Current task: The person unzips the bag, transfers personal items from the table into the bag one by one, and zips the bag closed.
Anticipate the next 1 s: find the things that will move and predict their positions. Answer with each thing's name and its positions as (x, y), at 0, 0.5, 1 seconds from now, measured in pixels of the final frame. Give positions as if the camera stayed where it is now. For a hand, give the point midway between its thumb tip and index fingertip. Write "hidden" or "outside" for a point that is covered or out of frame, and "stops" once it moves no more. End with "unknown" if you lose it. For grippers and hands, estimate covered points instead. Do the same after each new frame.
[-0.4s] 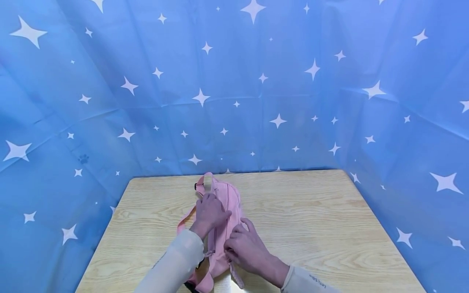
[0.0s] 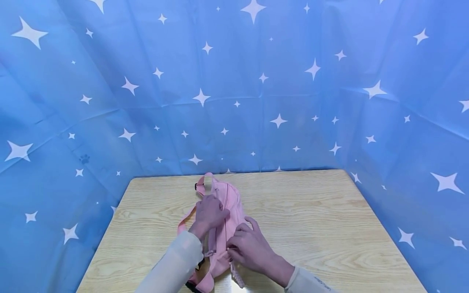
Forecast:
pink waist bag: (227, 228) (226, 226) (234, 221)
left hand: (227, 214) (225, 206) (235, 200)
right hand: (234, 251) (252, 227) (276, 217)

